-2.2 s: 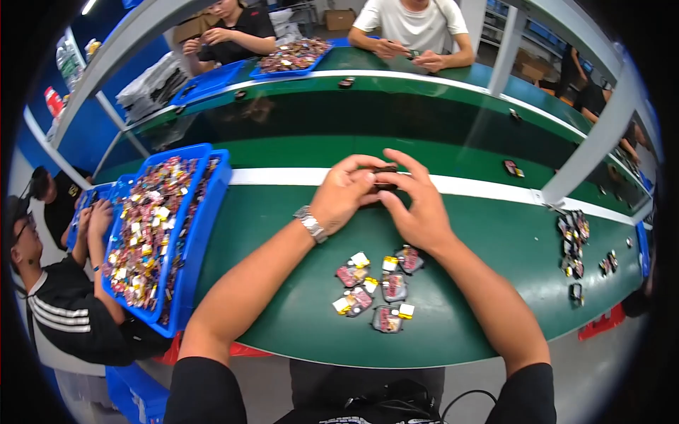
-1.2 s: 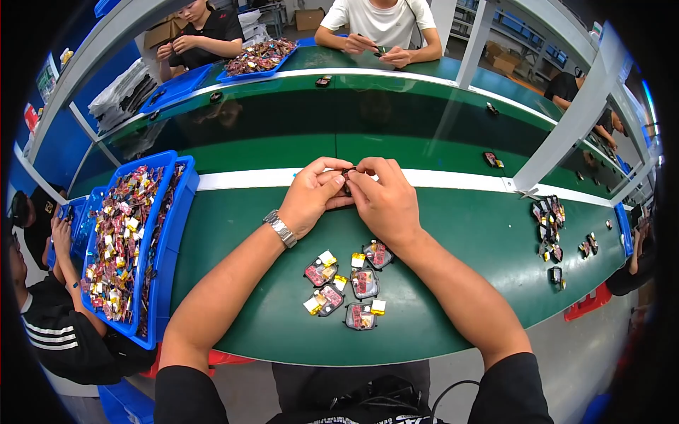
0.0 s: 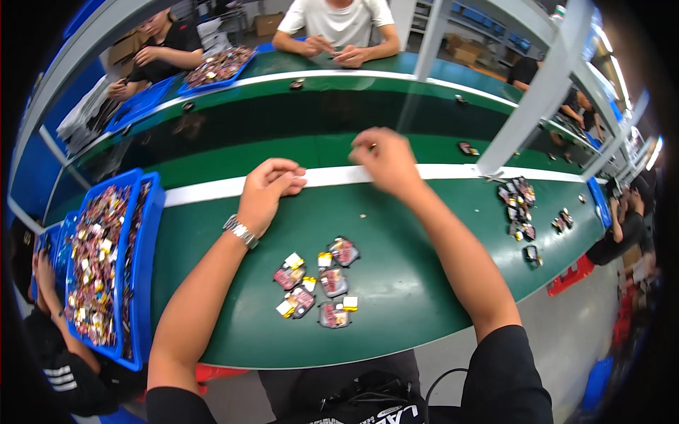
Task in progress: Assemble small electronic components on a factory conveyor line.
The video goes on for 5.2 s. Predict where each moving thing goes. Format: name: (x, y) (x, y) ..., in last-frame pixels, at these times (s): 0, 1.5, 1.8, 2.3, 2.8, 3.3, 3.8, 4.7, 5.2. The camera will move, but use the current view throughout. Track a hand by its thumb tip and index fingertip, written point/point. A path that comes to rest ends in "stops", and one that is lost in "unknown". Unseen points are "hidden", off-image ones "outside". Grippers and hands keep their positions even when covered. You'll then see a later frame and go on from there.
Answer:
black plastic housing with circuit board and battery: (371, 148) (424, 141) stops
black plastic housing with circuit board and battery: (344, 251) (305, 191) (301, 187) (309, 187) (325, 190) (317, 190) (309, 188) (307, 183) (304, 181)
left hand: (290, 176)/(294, 169) (276, 184)/(282, 168) (277, 188)/(284, 168) (292, 194)/(292, 166) (310, 192)/(315, 175) (299, 188)/(307, 176) (297, 186)/(303, 175) (282, 181)/(286, 172) (286, 175)/(291, 167)
right hand: (358, 154)/(358, 144) (296, 199)/(297, 194) (297, 200)/(298, 199) (300, 196)/(303, 195) (322, 202)/(322, 193) (311, 197)/(308, 191) (307, 196)/(302, 188) (300, 199)/(295, 192) (302, 186)/(306, 180)

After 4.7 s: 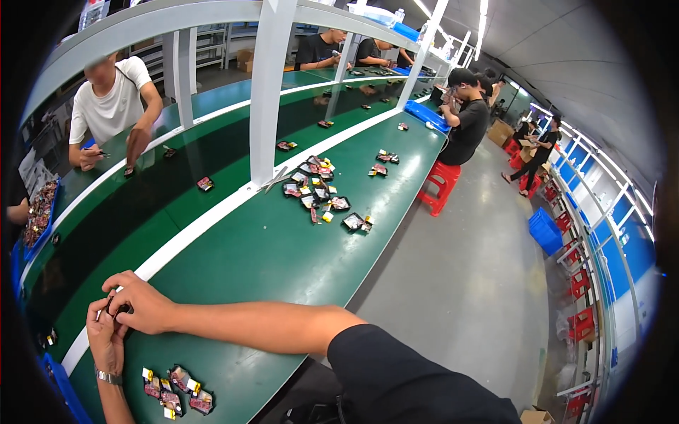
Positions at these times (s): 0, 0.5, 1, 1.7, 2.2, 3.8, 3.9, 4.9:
black plastic housing with circuit board and battery: (115, 307) (112, 307) (103, 318) (108, 322) (108, 276) (139, 246) stops
black plastic housing with circuit board and battery: (50, 338) (50, 338) (50, 338) (50, 338) (50, 338) (98, 307) (98, 306) hidden
left hand: (106, 313)/(107, 301) (106, 305)/(108, 295) (115, 306)/(116, 294) (117, 302)/(117, 295) (87, 299)/(80, 291) (100, 312)/(93, 291) (100, 311)/(93, 290) (114, 304)/(106, 283)
right hand: (124, 320)/(117, 317) (117, 310)/(116, 304) (124, 307)/(120, 299) (121, 301)/(115, 292) (118, 255)/(117, 249) (104, 305)/(100, 298) (104, 305)/(100, 297) (116, 300)/(108, 293)

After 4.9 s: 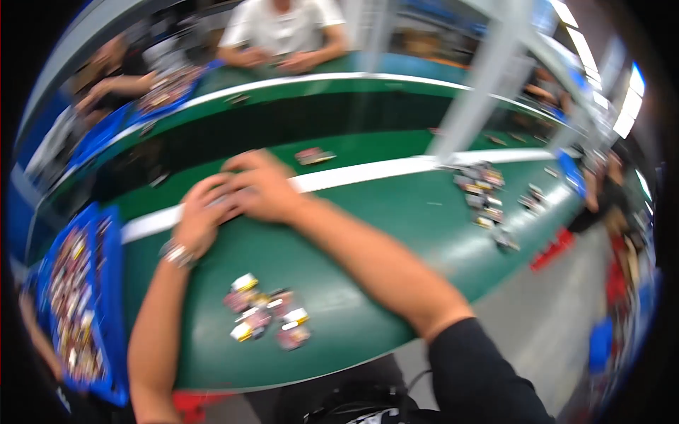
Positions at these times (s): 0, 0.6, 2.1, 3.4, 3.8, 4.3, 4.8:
black plastic housing with circuit board and battery: (312, 157) (312, 157) (312, 157) (312, 157) (312, 157) (312, 157) (360, 147)
black plastic housing with circuit board and battery: hidden (224, 197) (221, 204) (209, 198) (216, 198) stops
left hand: (230, 200)/(229, 177) (206, 196)/(206, 181) (203, 195)/(203, 187) (210, 201)/(212, 185) (215, 198)/(215, 185) stops
right hand: (235, 197)/(230, 187) (219, 208)/(218, 204) (217, 206)/(219, 201) (221, 205)/(220, 200) (227, 205)/(221, 200) (222, 203)/(218, 194) (359, 141)/(361, 122)

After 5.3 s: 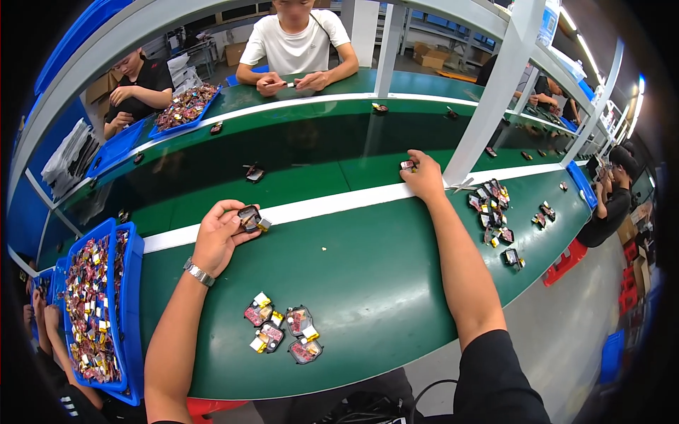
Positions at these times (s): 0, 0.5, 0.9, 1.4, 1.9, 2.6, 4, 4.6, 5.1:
black plastic housing with circuit board and battery: (408, 165) (406, 160) (406, 164) (392, 175) stops
black plastic housing with dangling battery: (255, 174) (255, 174) (255, 174) (255, 174) (279, 176) (298, 269) stops
left hand: (239, 215)/(241, 206) (239, 216)/(241, 207) (241, 215)/(244, 205) (243, 214)/(246, 203) (242, 210)/(244, 200) (245, 211)/(250, 199) (255, 222)/(259, 210) stops
right hand: (405, 173)/(409, 153) (401, 166)/(407, 144) (400, 166)/(409, 148) (319, 192)/(319, 166) (283, 184)/(291, 156) (264, 218)/(257, 210) (267, 228)/(266, 224) (263, 226)/(261, 222) (262, 229)/(259, 224)

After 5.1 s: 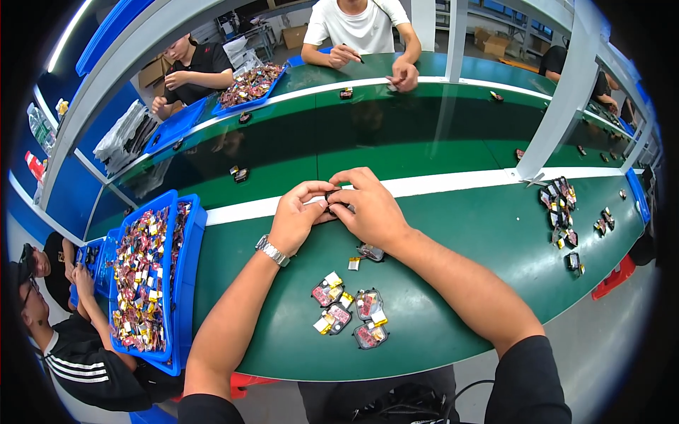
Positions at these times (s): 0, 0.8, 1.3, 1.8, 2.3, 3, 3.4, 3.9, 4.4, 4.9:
left hand: (326, 201)/(331, 186) (331, 200)/(334, 188) (312, 198)/(313, 181) (321, 197)/(328, 183) (321, 194)/(327, 180) (332, 192)/(336, 181) (333, 193)/(336, 181) unknown
right hand: (338, 207)/(335, 201) (342, 206)/(337, 200) (336, 204)/(328, 201) (341, 207)/(336, 199) (338, 205)/(332, 197) (349, 197)/(343, 190) (348, 196)/(342, 187) (346, 199)/(340, 191) (344, 198)/(340, 188) (338, 196)/(342, 187)

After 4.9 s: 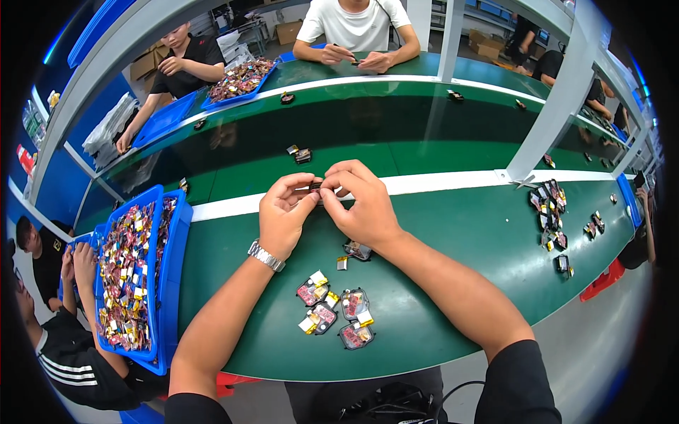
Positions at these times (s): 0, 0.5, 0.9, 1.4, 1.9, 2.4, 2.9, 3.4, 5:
black plastic housing with circuit board and battery: (317, 188) (320, 195) (385, 158) (399, 156) (416, 155) stops
black plastic housing with circuit board and battery: (302, 156) (302, 156) (302, 156) (310, 149) (330, 190) (328, 196) (310, 200) (312, 202) (319, 196)
left hand: (315, 195)/(312, 177) (311, 195)/(308, 178) (306, 171)/(304, 160) (291, 153)/(298, 139) (294, 183)/(290, 175) (317, 201)/(316, 182) (315, 202)/(320, 182) (317, 206)/(321, 184) (305, 197)/(313, 182)
right hand: (325, 194)/(329, 185) (321, 192)/(325, 183) (386, 155)/(389, 146) (355, 155)/(358, 143) (311, 191)/(314, 181) (329, 203)/(327, 196) (328, 204)/(328, 199) (326, 204)/(326, 200) (322, 207)/(317, 200)

